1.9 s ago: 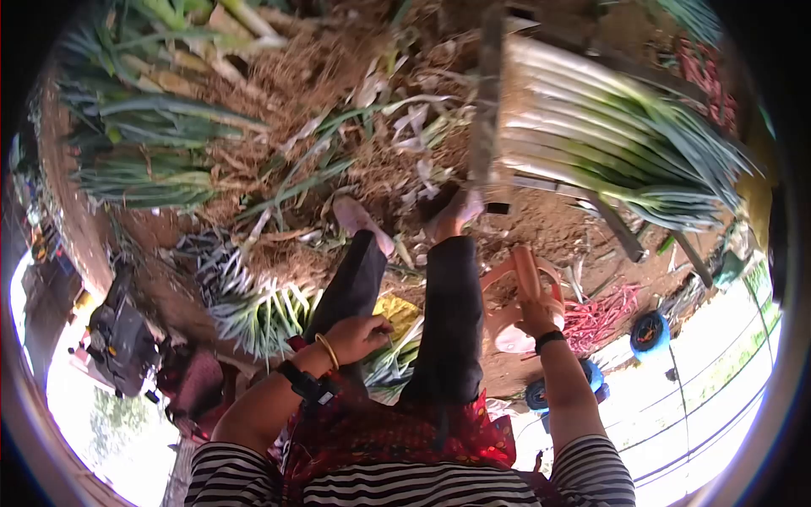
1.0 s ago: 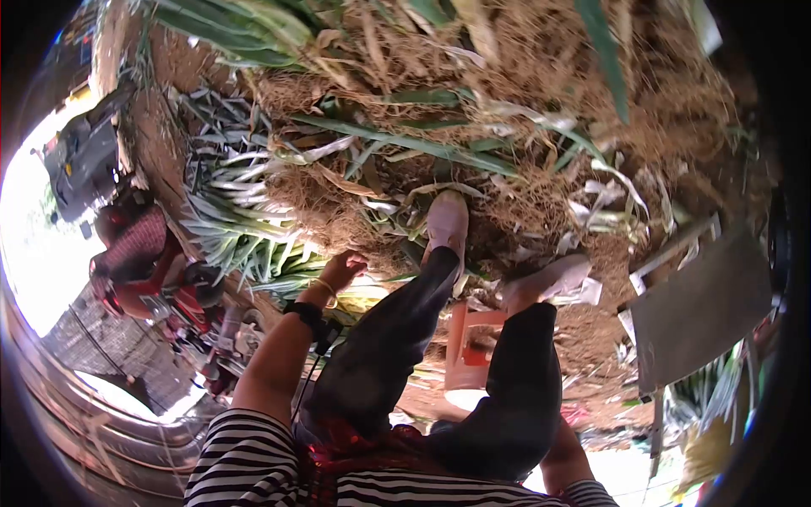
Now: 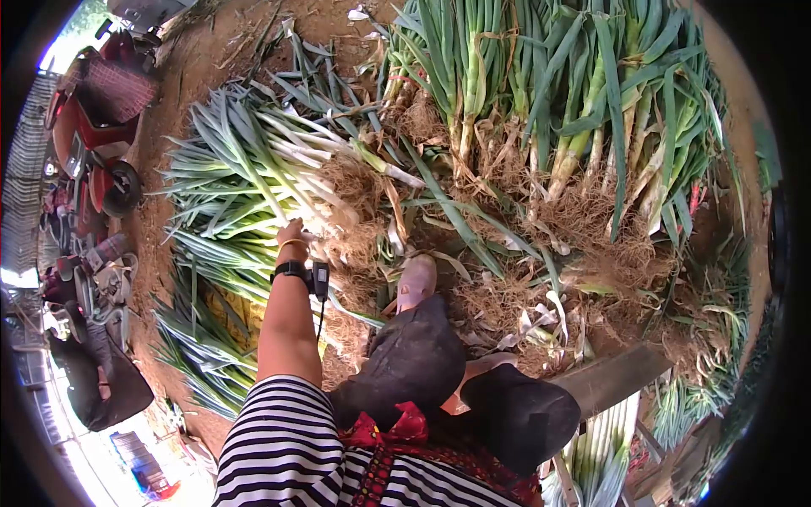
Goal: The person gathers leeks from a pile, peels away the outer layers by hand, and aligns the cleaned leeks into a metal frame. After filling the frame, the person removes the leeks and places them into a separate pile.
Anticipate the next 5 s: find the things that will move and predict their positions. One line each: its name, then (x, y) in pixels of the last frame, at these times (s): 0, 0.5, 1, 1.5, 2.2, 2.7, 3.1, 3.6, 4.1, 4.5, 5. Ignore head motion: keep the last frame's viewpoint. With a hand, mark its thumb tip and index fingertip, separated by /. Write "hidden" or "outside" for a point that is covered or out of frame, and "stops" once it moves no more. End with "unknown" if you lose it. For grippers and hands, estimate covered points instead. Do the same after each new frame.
small bunch of peeled leeks: (257, 185) (286, 174) (212, 179) outside hidden (625, 476) (615, 471) (601, 468) (595, 479) stops
left hand: (307, 223)/(298, 218) (327, 189)/(324, 197) (216, 199)/(225, 190) outside outside (614, 412)/(624, 411) (590, 422)/(601, 416) (626, 425)/(639, 424) (575, 434)/(581, 432) (581, 429)/(588, 422) (579, 430)/(586, 422)
right hand: (516, 417)/(524, 412) (521, 434)/(527, 432) (535, 463)/(541, 461) outside unknown

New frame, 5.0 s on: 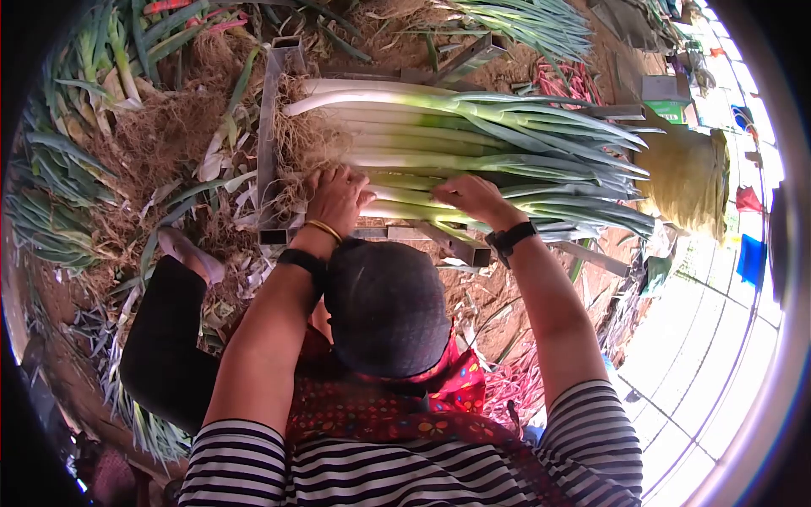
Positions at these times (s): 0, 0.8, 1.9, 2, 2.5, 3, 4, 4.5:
small bunch of peeled leeks: (459, 188) (459, 184) (450, 186) (451, 179) (449, 168) (454, 169) (437, 188) hidden
left hand: (372, 193)/(366, 179) (364, 183)/(363, 165) (355, 198)/(349, 171) (356, 198)/(348, 173) (356, 197)/(347, 176) (360, 194)/(347, 158) (83, 385)/(75, 357) (169, 365)/(173, 365)
right hand: (437, 199)/(439, 194) (492, 184)/(484, 161) (464, 198)/(461, 182) (464, 194)/(461, 180) (491, 166)/(470, 140) (498, 174)/(490, 159) (558, 146)/(567, 111) (439, 111)/(440, 76)

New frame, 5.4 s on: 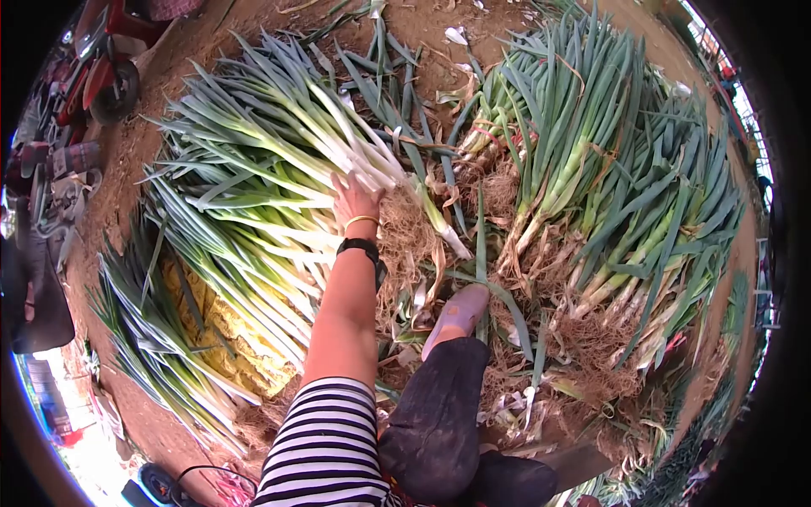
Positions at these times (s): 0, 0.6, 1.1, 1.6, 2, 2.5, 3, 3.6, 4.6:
bunch of long peeled leeks: (310, 137) (286, 154) (281, 151) (295, 155) (313, 135) (319, 124) (313, 120) (279, 117) outside
left hand: (380, 194)/(352, 173) (333, 204)/(318, 192) (304, 196)/(318, 193) (334, 203)/(342, 197) (362, 160)/(356, 151) (378, 164)/(374, 156) (366, 155)/(365, 153) (336, 152)/(341, 146) (377, 460)/(431, 455)
right hand: (585, 501)/(587, 499) (579, 500)/(579, 498) (573, 501)/(574, 499) (572, 502)/(574, 499) (571, 498)/(568, 496) (568, 488)/(568, 486) (581, 483)/(581, 479) (577, 500)/(580, 496) outside/(413, 493)

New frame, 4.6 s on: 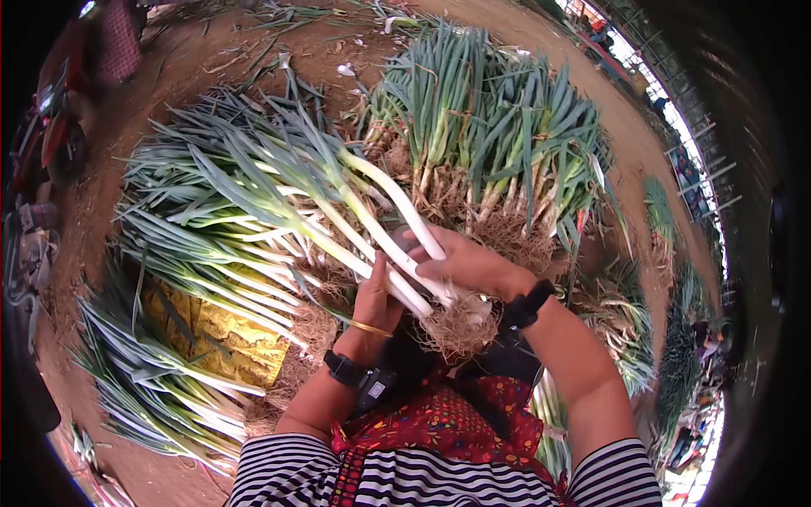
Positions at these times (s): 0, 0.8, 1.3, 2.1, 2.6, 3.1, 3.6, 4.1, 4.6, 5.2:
bunch of long peeled leeks: (323, 203) (447, 293) (542, 261) (660, 395) (574, 406) (566, 400) (566, 402) stops
left hand: (378, 251)/(408, 250) (455, 281)/(479, 269) (578, 307)/(592, 274) (650, 406)/(668, 394) (564, 398)/(585, 387) (565, 388)/(575, 390) (555, 388)/(560, 394) (544, 370)/(547, 369) (551, 363)/(561, 355) (546, 366)/(550, 358)
right hand: (419, 271)/(405, 242) (546, 455)/(555, 389) (561, 428)/(592, 396) (667, 413)/(676, 403) (575, 433)/(567, 436) (567, 429)/(569, 422) (561, 428)/(567, 420) (555, 421)/(558, 420) (558, 425)/(560, 424) (553, 421)/(555, 415)

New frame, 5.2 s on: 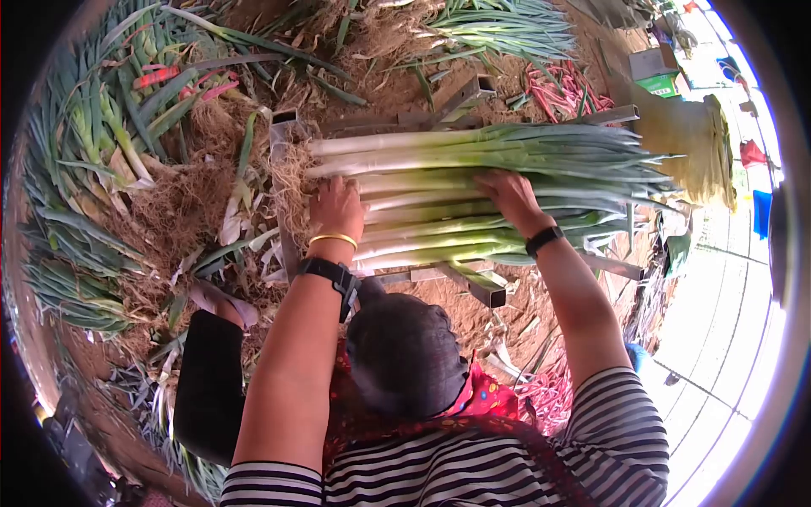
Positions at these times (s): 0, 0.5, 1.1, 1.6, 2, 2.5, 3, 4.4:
bunch of long peeled leeks: (479, 161) (470, 163) (467, 160) (468, 163) (470, 166) (475, 137) stops
left hand: (366, 203)/(355, 183) (364, 204)/(349, 174) (366, 206)/(344, 171) (375, 195)/(357, 165) (375, 192)/(357, 164) (375, 192)/(354, 163) (244, 371)/(237, 349) (359, 368)/(357, 369)
right hand: (489, 188)/(482, 177) (483, 191)/(470, 176) (479, 164)/(475, 152) (488, 188)/(481, 159) (490, 191)/(488, 154) (492, 183)/(489, 149) (490, 282)/(484, 250) (449, 192)/(445, 198)

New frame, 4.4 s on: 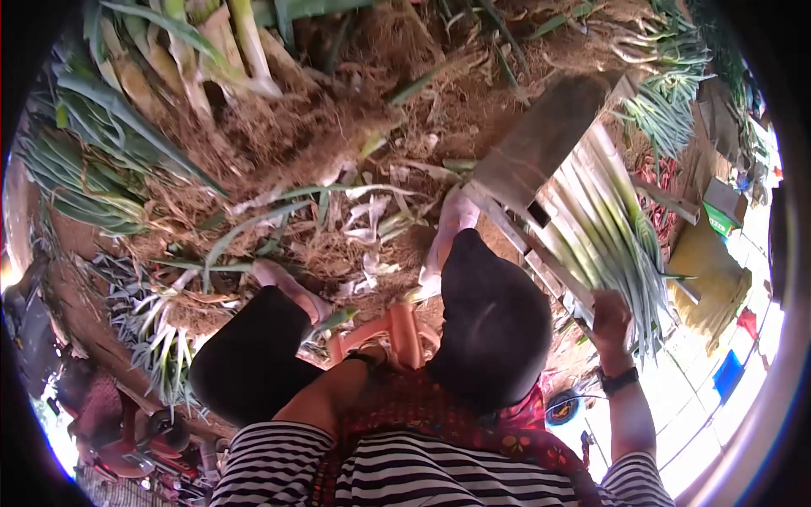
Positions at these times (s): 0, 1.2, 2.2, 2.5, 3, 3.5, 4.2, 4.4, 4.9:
single leek with dry outer skin: hidden hidden hidden (60, 387) (132, 469) (126, 463) (155, 470) (167, 466) (161, 418)
left hand: (424, 363)/(416, 359) (90, 244)/(96, 208) (56, 275)/(59, 241) (73, 444)/(46, 387) (126, 486)/(112, 445) unknown
right hand: (600, 295)/(594, 296) (419, 335)/(415, 277) (127, 495)/(100, 451) (239, 410)/(215, 378) (181, 502)/(178, 462) (412, 327)/(418, 304) (228, 484)/(215, 455) (230, 467)/(222, 434) (228, 418)/(230, 390)

